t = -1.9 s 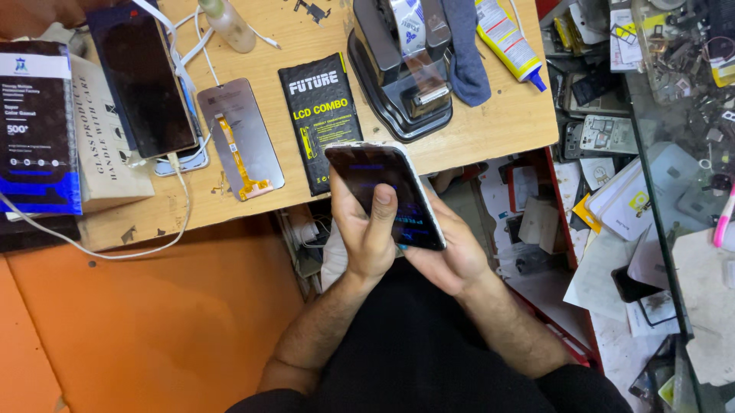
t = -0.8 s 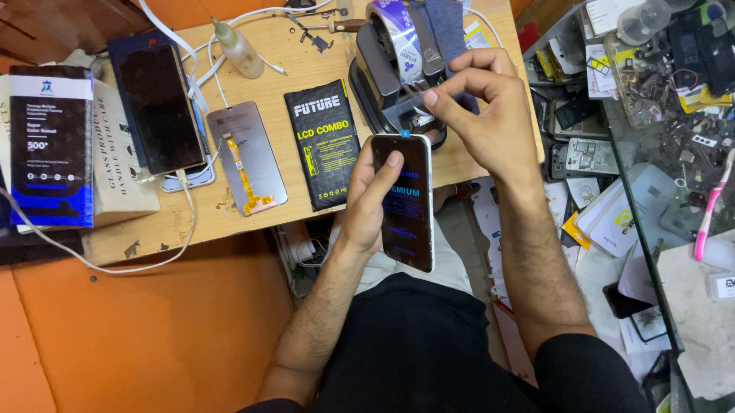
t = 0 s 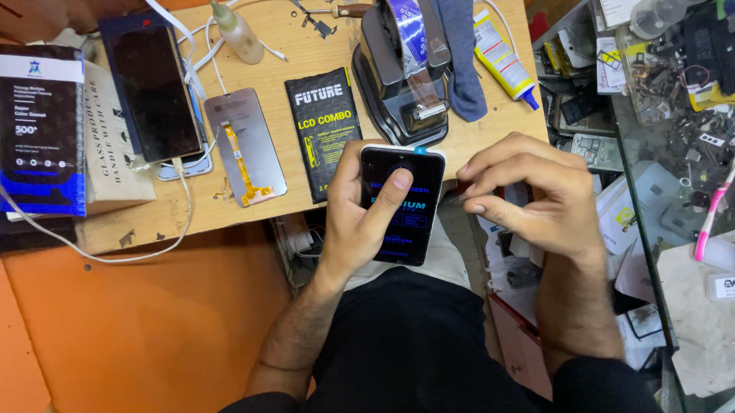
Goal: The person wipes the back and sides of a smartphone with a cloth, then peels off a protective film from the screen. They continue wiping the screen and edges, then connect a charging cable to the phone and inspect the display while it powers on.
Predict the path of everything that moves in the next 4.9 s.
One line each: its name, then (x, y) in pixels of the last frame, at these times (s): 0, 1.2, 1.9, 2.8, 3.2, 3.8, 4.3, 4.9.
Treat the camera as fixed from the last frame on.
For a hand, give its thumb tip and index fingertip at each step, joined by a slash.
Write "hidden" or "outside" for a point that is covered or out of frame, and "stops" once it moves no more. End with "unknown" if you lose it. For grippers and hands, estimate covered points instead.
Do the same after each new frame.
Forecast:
smartphone with printed screen film: (401, 205) (395, 195) (396, 194) (409, 205) (412, 210) (430, 260) (402, 216) (411, 204)
left hand: (407, 174)/(397, 159) (406, 174)/(388, 155) (406, 174)/(387, 151) (413, 185)/(394, 164) (414, 188)/(398, 169) (444, 248)/(439, 193) (391, 157)/(415, 147) (400, 155)/(413, 147)
right hand: (469, 206)/(477, 189) (458, 189)/(457, 172) (451, 185)/(459, 169) (425, 176)/(442, 108) (466, 185)/(464, 176) (472, 233)/(402, 164) (448, 102)/(445, 95) (458, 123)/(459, 120)

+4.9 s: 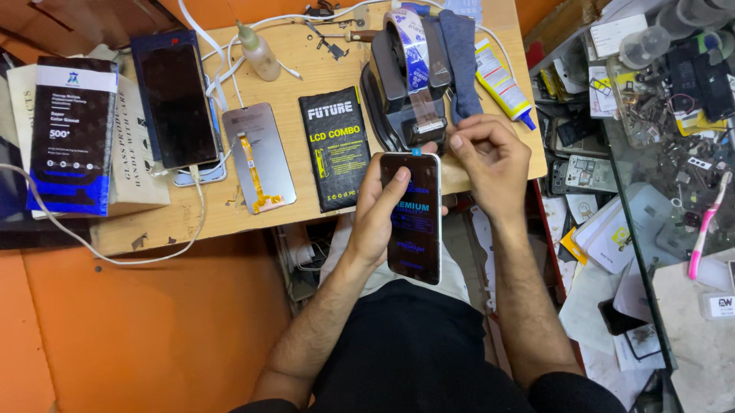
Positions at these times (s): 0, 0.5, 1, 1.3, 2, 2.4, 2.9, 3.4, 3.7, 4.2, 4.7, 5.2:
smartphone with printed screen film: (412, 218) (420, 207) (422, 212) (427, 220) (423, 231) (411, 215) (427, 209) (445, 199) (443, 199) (441, 216) (426, 243) (403, 223)
left hand: (403, 171)/(415, 164) (426, 183)/(413, 166) (444, 199)/(410, 185) (460, 225)/(426, 205) (441, 237)/(411, 217) (391, 176)/(409, 165) (407, 178)/(419, 151) (432, 189)/(431, 157) (433, 190)/(431, 157) (433, 202)/(425, 180) (453, 269)/(425, 230) (389, 199)/(389, 182)
right hand: (457, 142)/(458, 140) (446, 174)/(455, 170) (447, 188)/(456, 155) (462, 192)/(467, 189) (443, 190)/(438, 180) (441, 117)/(446, 119) (473, 138)/(473, 134) (443, 175)/(452, 165) (436, 171)/(449, 161) (450, 199)/(444, 166) (456, 244)/(424, 217) (476, 218)/(483, 207)

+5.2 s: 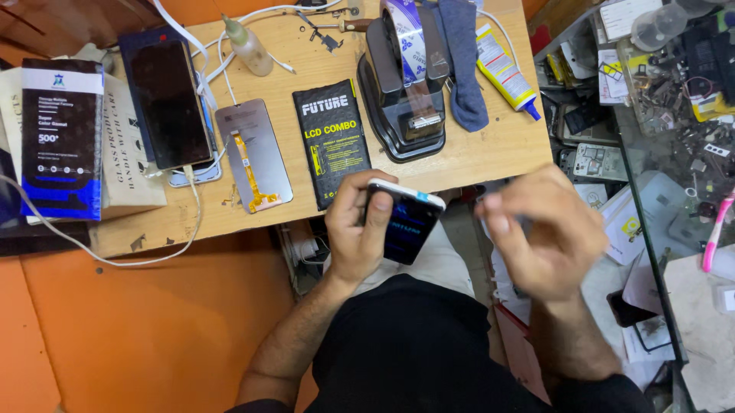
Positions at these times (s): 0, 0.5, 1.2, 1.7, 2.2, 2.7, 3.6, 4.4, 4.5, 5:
smartphone with printed screen film: (404, 223) (398, 218) (488, 217) (497, 186) (498, 181) (494, 192) (494, 165) stops
left hand: (389, 198)/(391, 180) (371, 184)/(378, 169) (450, 194)/(452, 166) (448, 236)/(441, 206) (477, 269)/(470, 229) (488, 242)/(480, 175) (445, 137)/(494, 136) (451, 145)/(495, 138) (451, 146)/(497, 139) (455, 151)/(498, 144)
right hand: (479, 219)/(487, 208) (515, 340)/(493, 351) (526, 220)/(469, 201) (536, 186)/(478, 169) (540, 184)/(480, 157) (537, 196)/(484, 168) (561, 203)/(528, 175) (452, 244)/(473, 206) stops

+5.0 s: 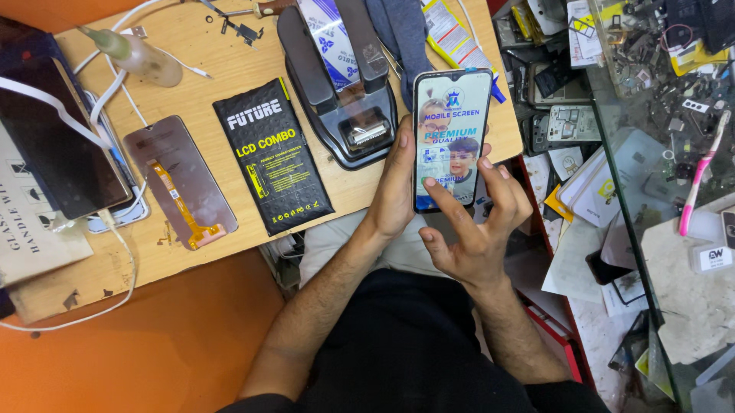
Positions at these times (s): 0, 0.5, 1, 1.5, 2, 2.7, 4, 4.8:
smartphone with printed screen film: (449, 141) (448, 140) (444, 138) (444, 133) (432, 122) (432, 120) (439, 124) (439, 121)
left hand: (400, 132)/(449, 113) (397, 132)/(447, 110) (392, 132)/(443, 106) (392, 129)/(442, 102) (380, 128)/(439, 96) (374, 131)/(430, 98) (381, 137)/(433, 99) (382, 141)/(433, 97)
right hand: (415, 228)/(431, 184) (415, 228)/(429, 183) (443, 225)/(453, 181) (450, 224)/(456, 183) (445, 232)/(453, 186) (442, 232)/(454, 185) (435, 225)/(449, 168) (431, 212)/(444, 152)

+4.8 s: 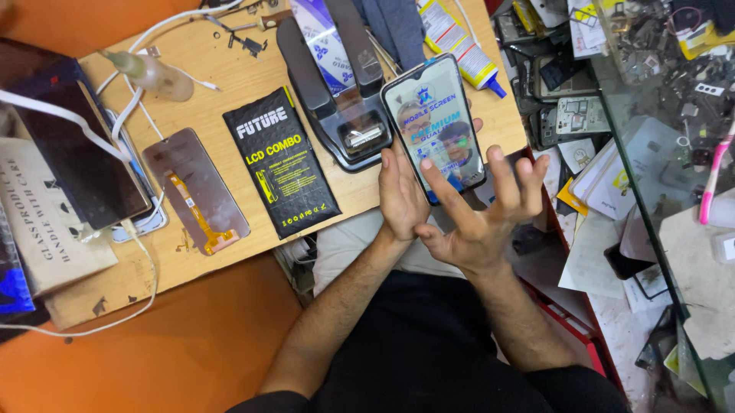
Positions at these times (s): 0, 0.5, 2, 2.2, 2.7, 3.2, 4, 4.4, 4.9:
smartphone with printed screen film: (435, 128) (433, 136) (439, 145) stops
left hand: (380, 151)/(428, 106) (380, 163)/(423, 111) (394, 180)/(424, 119) (393, 178)/(421, 118) (397, 181)/(433, 115) (403, 179)/(432, 117) (399, 179)/(430, 117) (397, 175)/(422, 118) (390, 171)/(433, 115)
right hand: (432, 217)/(443, 158) (428, 215)/(437, 153) (444, 199)/(445, 118) (434, 199)/(432, 120) (419, 212)/(414, 135) (431, 191)/(421, 121) (499, 154)/(472, 87) (492, 181)/(475, 103) (495, 241)/(486, 181)

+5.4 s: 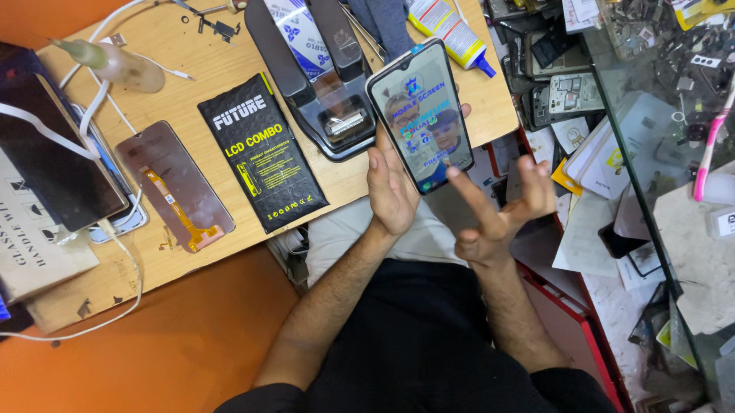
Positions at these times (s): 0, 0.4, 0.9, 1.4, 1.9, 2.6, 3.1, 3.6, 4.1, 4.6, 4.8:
right hand: (460, 238)/(452, 175) (453, 239)/(448, 176) (458, 237)/(451, 171) (439, 245)/(429, 185) (421, 188)/(397, 113) (466, 247)/(439, 184) (461, 166)/(417, 93) (479, 191)/(442, 129) (485, 214)/(453, 149) (499, 161)/(454, 89) (492, 224)/(463, 154)

